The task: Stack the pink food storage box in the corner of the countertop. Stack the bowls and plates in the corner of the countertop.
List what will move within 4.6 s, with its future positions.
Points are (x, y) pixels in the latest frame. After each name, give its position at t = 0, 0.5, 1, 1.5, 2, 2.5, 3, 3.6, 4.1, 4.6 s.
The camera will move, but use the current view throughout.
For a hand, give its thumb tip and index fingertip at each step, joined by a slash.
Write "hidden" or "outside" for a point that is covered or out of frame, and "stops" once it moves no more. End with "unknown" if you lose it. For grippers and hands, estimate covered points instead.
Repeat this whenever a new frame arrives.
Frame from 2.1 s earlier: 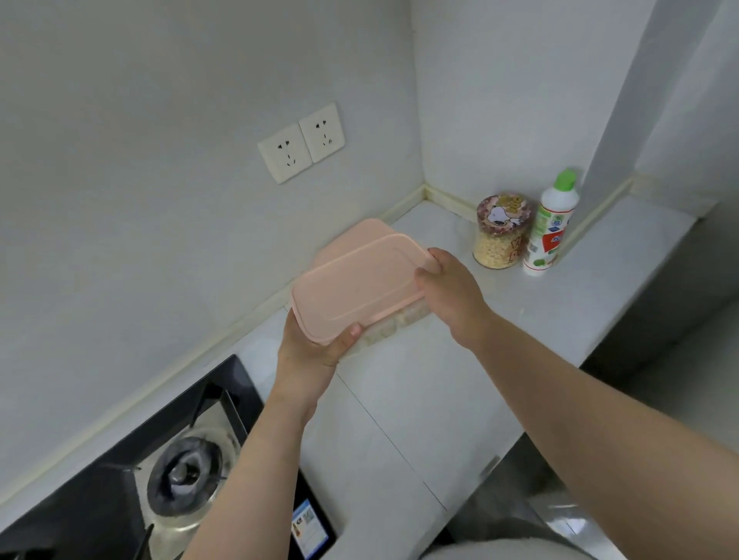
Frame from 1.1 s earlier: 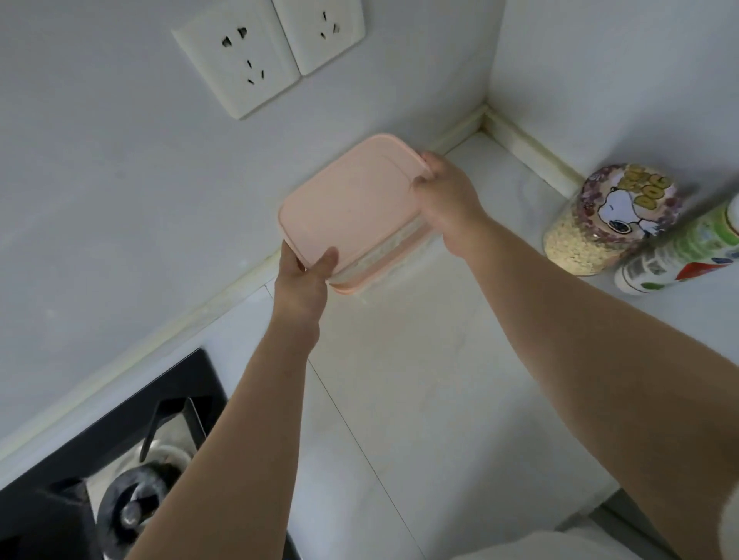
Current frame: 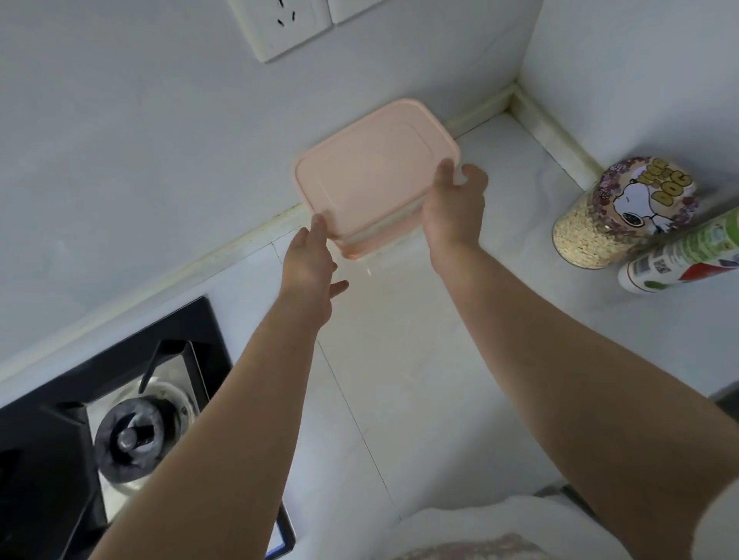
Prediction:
left hand: (316, 214)/(314, 227) (193, 422)/(215, 412) outside outside unknown
right hand: (447, 163)/(459, 169) (285, 341)/(280, 355) outside outside outside outside outside outside outside outside

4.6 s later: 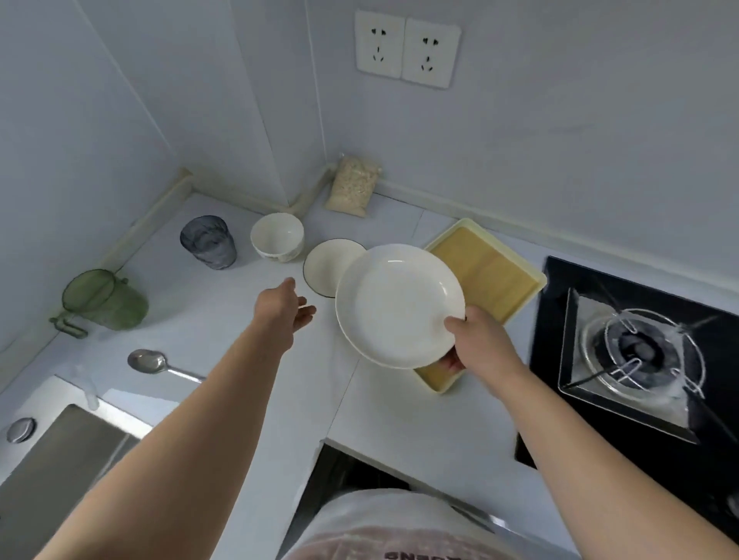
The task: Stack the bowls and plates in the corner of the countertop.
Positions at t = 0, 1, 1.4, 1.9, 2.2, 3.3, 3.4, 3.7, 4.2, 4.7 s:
white plate: (400, 306) (686, 388) outside hidden hidden outside outside outside outside outside
black-rimmed white bowl: (330, 267) (503, 285) outside outside outside outside outside outside outside outside
left hand: (291, 282)/(295, 290) (481, 334)/(491, 312) outside outside outside outside outside outside outside outside
right hand: (452, 321)/(439, 322) (672, 469)/(653, 441) outside outside outside outside outside outside outside outside

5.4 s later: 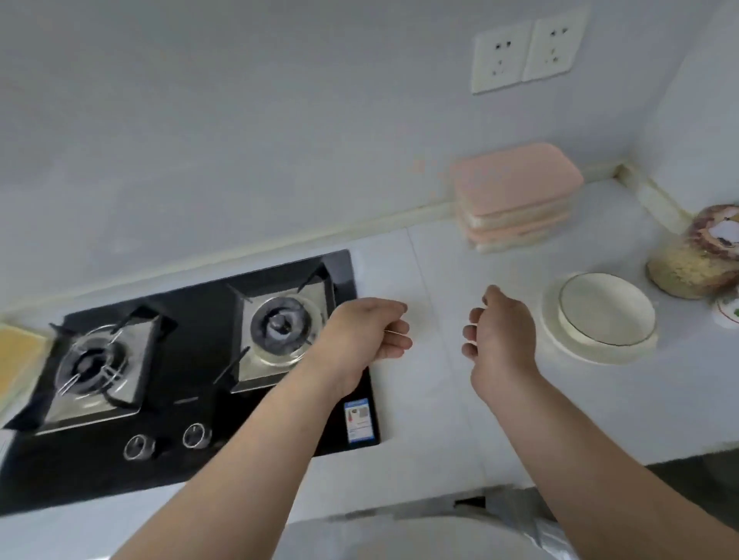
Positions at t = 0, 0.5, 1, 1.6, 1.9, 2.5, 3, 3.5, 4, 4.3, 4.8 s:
left hand: (397, 313)/(405, 316) outside outside unknown
right hand: (487, 298)/(484, 303) outside outside unknown

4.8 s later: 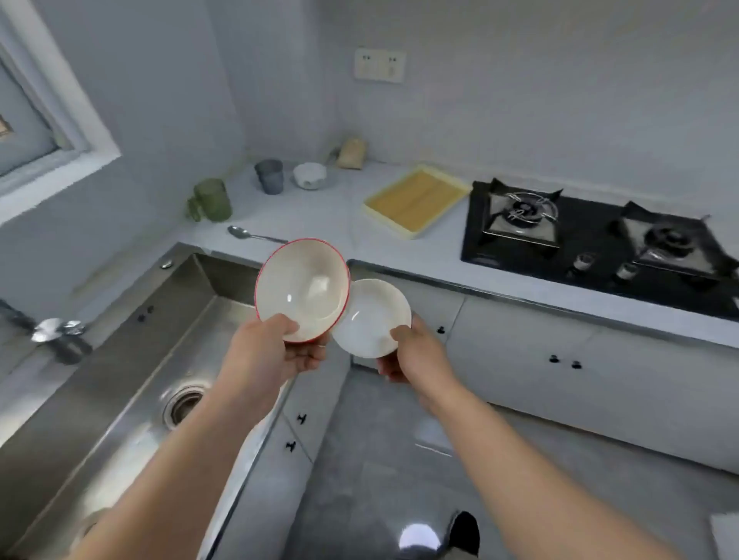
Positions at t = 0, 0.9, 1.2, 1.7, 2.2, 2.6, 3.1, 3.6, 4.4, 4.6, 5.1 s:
red-rimmed bowl: (303, 290) outside outside outside outside outside outside outside outside outside hidden
white bowl with red pattern: (372, 318) outside outside outside outside outside outside outside outside outside hidden
left hand: (293, 330)/(312, 321) outside outside outside outside outside outside outside outside outside (720, 327)/outside
right hand: (398, 336)/(382, 320) outside outside outside outside outside outside outside outside outside (727, 307)/outside

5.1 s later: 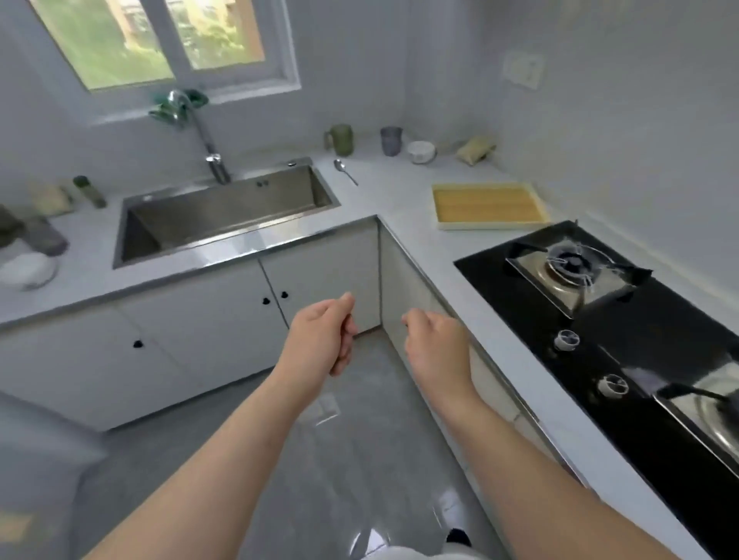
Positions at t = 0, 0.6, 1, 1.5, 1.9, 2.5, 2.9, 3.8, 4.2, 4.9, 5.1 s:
plain cream-white bowl: (28, 270) (28, 270) (28, 270) (28, 270) (26, 262) (158, 172) (223, 181) (332, 147) (335, 152) (328, 153) (331, 167)
small white patterned bowl: (421, 151) (421, 151) (421, 151) (421, 151) (421, 151) (421, 151) (421, 151) (421, 151) (417, 154) (366, 136) (359, 156)
left hand: (350, 297)/(350, 332) (90, 263)/(102, 279) (41, 226)/(34, 235) (32, 261)/outside (35, 255)/(7, 243) (137, 152)/(148, 138) (201, 153)/(214, 172) (313, 125)/(321, 137) (317, 132)/(324, 141) (311, 125)/(318, 141) (319, 136)/(327, 151)
right hand: (408, 315)/(427, 341) (136, 246)/(145, 252) (66, 210)/(76, 217) (28, 204)/(42, 218) (42, 200)/(46, 209) (158, 147)/(160, 165) (227, 154)/(221, 174) (400, 149)/(398, 153) (407, 158)/(411, 160) (361, 132)/(354, 133) (350, 152)/(344, 154)

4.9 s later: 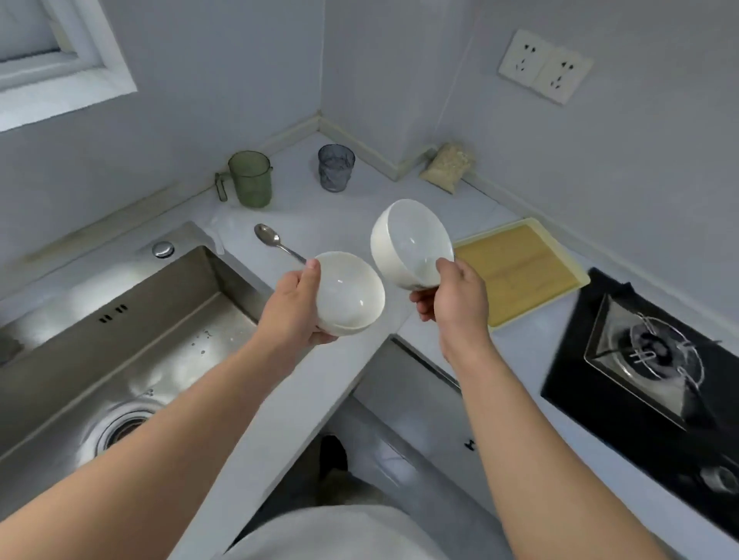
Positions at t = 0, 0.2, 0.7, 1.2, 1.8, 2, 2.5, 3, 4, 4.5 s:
plain cream-white bowl: (344, 293) (399, 361) outside outside outside outside outside outside outside outside
small white patterned bowl: (411, 244) (452, 332) outside outside outside outside outside outside outside outside
left hand: (310, 258)/(318, 274) (377, 316)/(384, 330) (735, 554)/(708, 553) outside outside outside outside outside outside outside
right hand: (442, 270)/(425, 269) (486, 363)/(467, 365) outside outside outside outside outside outside outside outside

